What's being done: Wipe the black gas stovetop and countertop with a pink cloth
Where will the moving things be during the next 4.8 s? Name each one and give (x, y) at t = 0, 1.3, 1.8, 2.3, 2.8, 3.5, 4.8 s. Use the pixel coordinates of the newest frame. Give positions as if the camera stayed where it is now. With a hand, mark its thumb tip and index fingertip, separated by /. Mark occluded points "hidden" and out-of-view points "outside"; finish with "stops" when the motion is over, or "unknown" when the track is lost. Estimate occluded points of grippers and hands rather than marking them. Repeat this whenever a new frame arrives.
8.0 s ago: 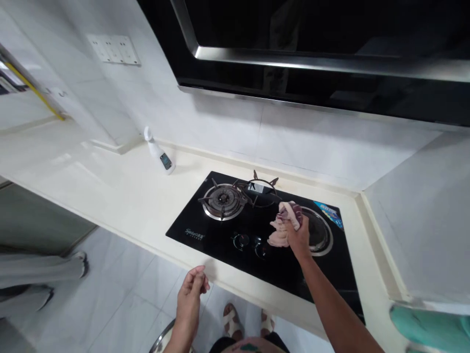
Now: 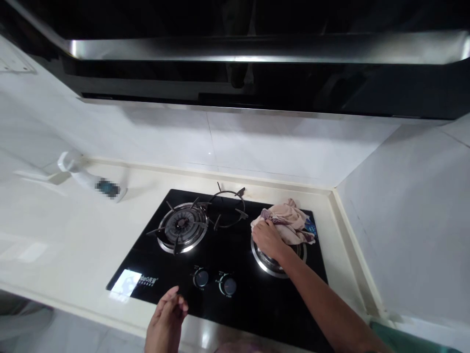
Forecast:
pink cloth with purple patch: (285, 222) (257, 237) (251, 247) (258, 267) (266, 273) (267, 259) (260, 268)
left hand: (178, 292)/(176, 289) (168, 311)/(165, 306) (172, 303)/(170, 297) (164, 314)/(163, 308) (165, 315)/(163, 308) (177, 298)/(175, 293) (173, 291)/(171, 285)
right hand: (254, 235)/(253, 239) (256, 222)/(266, 223) (247, 259)/(249, 252) (272, 278)/(273, 278) (291, 247)/(295, 246) (266, 227)/(264, 228) (254, 270)/(264, 270)

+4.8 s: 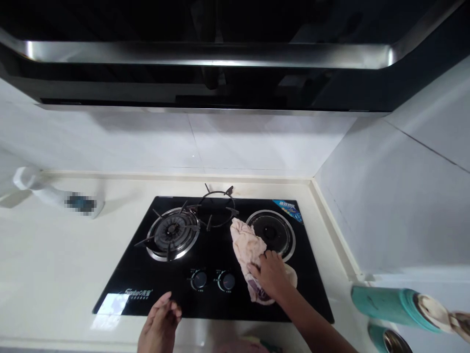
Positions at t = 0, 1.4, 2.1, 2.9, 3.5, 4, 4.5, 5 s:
pink cloth with purple patch: (256, 261) (248, 253) (243, 260) (252, 271) (258, 273) stops
left hand: (171, 299)/(168, 294) (158, 309)/(155, 307) (168, 301)/(164, 298) (190, 306)/(186, 300) (248, 236)/(252, 232) (251, 220)/(252, 219) (251, 225)/(262, 221) (251, 222)/(260, 219)
right hand: (250, 263)/(259, 262) (253, 216)/(259, 218) (241, 245)/(242, 245) (276, 261)/(273, 260) (292, 224)/(291, 221) stops

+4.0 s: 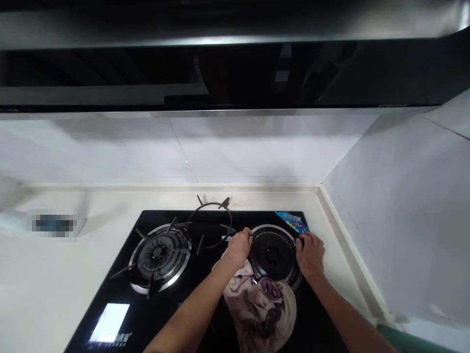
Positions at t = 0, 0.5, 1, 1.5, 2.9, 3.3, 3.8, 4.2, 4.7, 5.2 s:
left hand: (251, 237)/(253, 235) (251, 243)/(263, 237) (251, 240)/(261, 235) (251, 241)/(258, 234) (252, 237)/(250, 232) stops

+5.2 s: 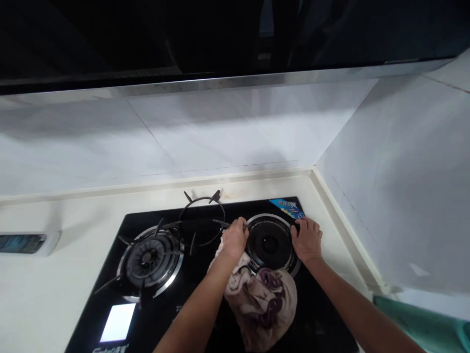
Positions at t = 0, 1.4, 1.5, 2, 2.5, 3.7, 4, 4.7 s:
left hand: (244, 229)/(246, 225) (242, 240)/(249, 233) (242, 240)/(248, 231) (241, 247)/(248, 234) (233, 262)/(238, 253) (245, 246)/(249, 243) (254, 221)/(256, 222) (246, 234)/(250, 230)

